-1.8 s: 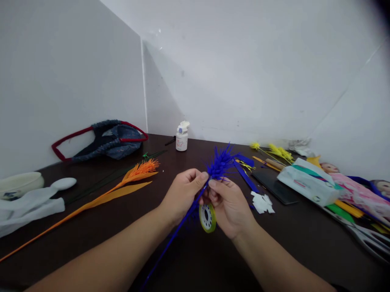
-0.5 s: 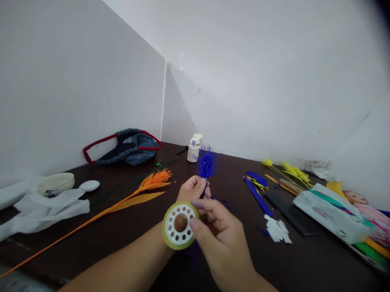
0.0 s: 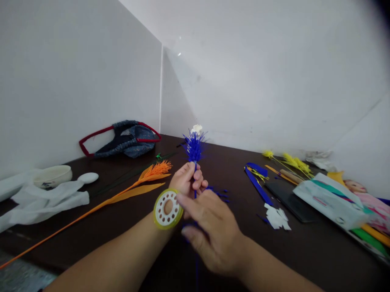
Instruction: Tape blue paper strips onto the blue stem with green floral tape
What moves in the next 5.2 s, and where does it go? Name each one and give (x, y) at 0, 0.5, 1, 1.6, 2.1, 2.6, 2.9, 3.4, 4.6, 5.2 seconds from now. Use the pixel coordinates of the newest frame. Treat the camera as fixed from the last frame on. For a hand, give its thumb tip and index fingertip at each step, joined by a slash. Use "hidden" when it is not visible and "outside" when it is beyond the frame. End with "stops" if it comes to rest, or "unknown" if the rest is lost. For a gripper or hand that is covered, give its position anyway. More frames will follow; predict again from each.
blue paper wheat stalk: (195, 157) (194, 154) (198, 158) (202, 161) (204, 162) (205, 162) (205, 163) (205, 163) (217, 171) (222, 174)
yellow-green tape roll with white core: (168, 208) (170, 204) (174, 209) (179, 216) (180, 217) (180, 218) (181, 218) (181, 218) (216, 220) (217, 214)
small blue paper strip: hidden hidden (229, 187) (212, 172) (210, 173) (207, 170) (206, 170) (206, 170) hidden hidden
left hand: (196, 158)/(197, 167) (193, 160)/(197, 164) (199, 163)/(201, 169) (203, 167)/(204, 175) (205, 168)/(205, 177) (207, 168)/(207, 178) (208, 168)/(208, 178) (208, 169)/(207, 180) (213, 178)/(208, 187) (220, 181)/(219, 194)
right hand: (191, 218)/(180, 192) (225, 214)/(217, 217) (228, 191)/(224, 186) (213, 171)/(212, 168) (213, 173)/(209, 173) (211, 170)/(208, 170) (211, 170)/(207, 170) (211, 170)/(208, 169) (215, 182)/(220, 188) (218, 182)/(223, 187)

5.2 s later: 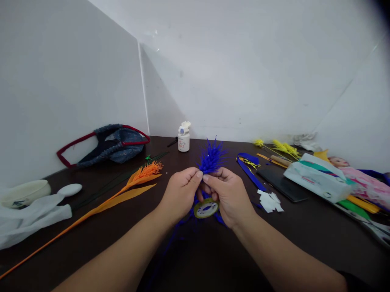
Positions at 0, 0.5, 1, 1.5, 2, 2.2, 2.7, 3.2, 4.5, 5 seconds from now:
blue paper wheat stalk: (208, 166) (204, 161) (186, 150) (179, 149) (178, 149) (176, 150) (178, 154) (170, 150) (182, 154) (182, 153)
yellow-green tape roll with white core: (206, 208) (216, 217) (208, 201) (172, 224) (224, 193) (184, 212) (150, 211) (146, 205) (152, 211) (153, 212)
left hand: (206, 174)/(207, 188) (201, 168)/(199, 182) (186, 159)/(187, 168) (181, 157)/(183, 166) (180, 157)/(183, 165) (180, 157)/(183, 166) (180, 158)/(184, 168) (175, 156)/(177, 162) (184, 159)/(187, 166) (186, 160)/(188, 167)
right hand: (204, 176)/(210, 180) (202, 184)/(205, 179) (204, 183)/(207, 180) (174, 220)/(170, 201) (219, 187)/(220, 174) (192, 206)/(190, 187) (122, 254)/(123, 255) (218, 187)/(214, 188) (225, 212)/(219, 215) (228, 207)/(215, 195)

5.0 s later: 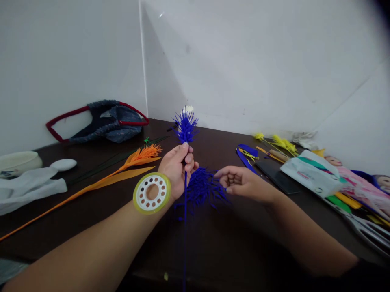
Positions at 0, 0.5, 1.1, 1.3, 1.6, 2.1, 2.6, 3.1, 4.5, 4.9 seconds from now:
blue paper wheat stalk: (186, 136) (187, 139) (188, 140) (191, 139) (192, 139) (192, 139) (190, 141) (192, 141) stops
yellow-green tape roll with white core: (152, 192) (153, 196) (153, 198) (152, 199) (151, 199) (155, 202) (153, 201) (154, 194) (154, 199) (154, 200)
small blue paper strip: hidden (222, 167) (196, 148) (194, 146) (195, 146) (194, 146) hidden hidden hidden hidden
left hand: (189, 143)/(191, 151) (191, 145)/(193, 152) (192, 146)/(193, 156) (193, 146)/(196, 155) (194, 146)/(196, 155) (196, 148)/(198, 158) (191, 147)/(196, 154) (194, 147)/(197, 153) (195, 149)/(200, 156) (197, 149)/(201, 157)
right hand: (227, 193)/(215, 181) (224, 168)/(222, 162) (198, 147)/(199, 143) (197, 146)/(197, 143) (196, 145)/(197, 142) (196, 145)/(197, 141) (219, 171)/(216, 171) (216, 205)/(211, 208) (208, 149)/(203, 146) (208, 149)/(201, 148)

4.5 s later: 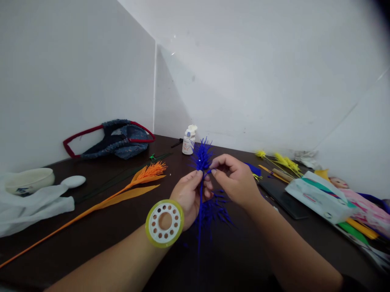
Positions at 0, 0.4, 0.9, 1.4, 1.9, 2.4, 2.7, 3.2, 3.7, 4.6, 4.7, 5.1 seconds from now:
blue paper wheat stalk: (203, 164) (204, 164) (210, 167) (216, 174) (220, 177) (221, 179) (222, 178) (225, 179) (223, 178) (221, 174) (220, 173) (218, 172)
yellow-green tape roll with white core: (165, 222) (165, 223) (186, 235) (221, 228) (225, 232) stops
left hand: (204, 170)/(208, 178) (205, 171)/(209, 179) (208, 175)/(205, 186) (212, 182)/(205, 194) (217, 183)/(214, 197) (221, 185)/(219, 201) (222, 184)/(219, 204) (225, 186)/(221, 203) (219, 189)/(219, 200) (216, 180)/(212, 195) (215, 180)/(212, 193) (212, 178)/(210, 191)
right hand: (216, 171)/(212, 169) (216, 171)/(210, 170) (217, 180)/(217, 179) (216, 187)/(219, 190) (219, 188)/(224, 193) (220, 189)/(226, 194) (220, 190)/(226, 196) (222, 189)/(230, 201) (223, 188)/(227, 196) (222, 189)/(223, 191) (222, 190)/(222, 189) (217, 189)/(218, 187)

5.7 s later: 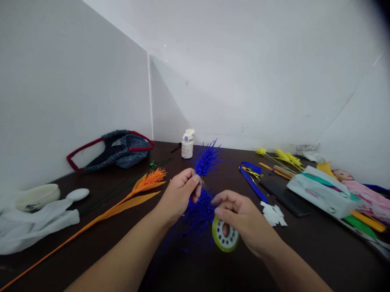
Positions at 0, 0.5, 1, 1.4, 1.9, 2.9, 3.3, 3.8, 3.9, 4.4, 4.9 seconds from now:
blue paper wheat stalk: (202, 168) (190, 168) (189, 167) (187, 165) (191, 167) (192, 168) stops
yellow-green tape roll with white core: (225, 231) (165, 236) (162, 227) (159, 223) (161, 226) (162, 228) (163, 229) (165, 232) (165, 232) (164, 231) (170, 231)
small blue paper strip: hidden hidden hidden hidden hidden (219, 184) (204, 175) (197, 172) (196, 173) (196, 174) hidden
left hand: (201, 175)/(198, 188) (197, 175)/(197, 181) (191, 173)/(195, 181) (189, 172)/(193, 178) (192, 175)/(195, 179) (194, 175)/(196, 181) (193, 174)/(197, 182) stops
right hand: (216, 211)/(214, 207) (160, 238)/(163, 221) (197, 195)/(194, 186) (222, 220)/(215, 226) (216, 224)/(213, 224) (222, 182)/(221, 178) (205, 175)/(204, 171) (201, 174)/(196, 172) (201, 174)/(196, 173) (200, 175)/(198, 174) (206, 176)/(210, 168)

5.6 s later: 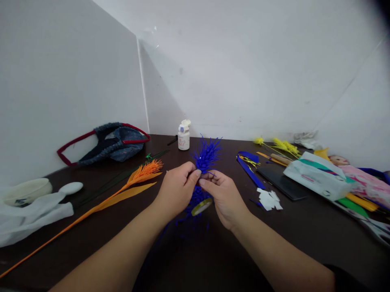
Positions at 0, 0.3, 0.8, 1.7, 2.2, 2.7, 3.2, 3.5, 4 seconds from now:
blue paper wheat stalk: (204, 163) (204, 164) (208, 167) (209, 165) (212, 164) (202, 158) (186, 148) (179, 150) (176, 148)
yellow-green tape roll with white core: (202, 207) (198, 203) (203, 206) (206, 205) (206, 198) (206, 211) (208, 204) (149, 203) (148, 200)
left hand: (199, 173)/(196, 183) (200, 172)/(194, 183) (204, 171)/(198, 187) (206, 174)/(206, 189) (210, 177)/(206, 173) (198, 164)/(196, 177) (185, 156)/(184, 163) (183, 156)/(183, 164) (178, 156)/(180, 161)
right hand: (199, 181)/(201, 179) (202, 177)/(204, 179) (203, 178)/(209, 182) (205, 175)/(209, 175) (205, 172)/(211, 176) (201, 180)/(203, 174) (201, 188)/(202, 181) (152, 215)/(153, 192) (227, 197)/(221, 199)

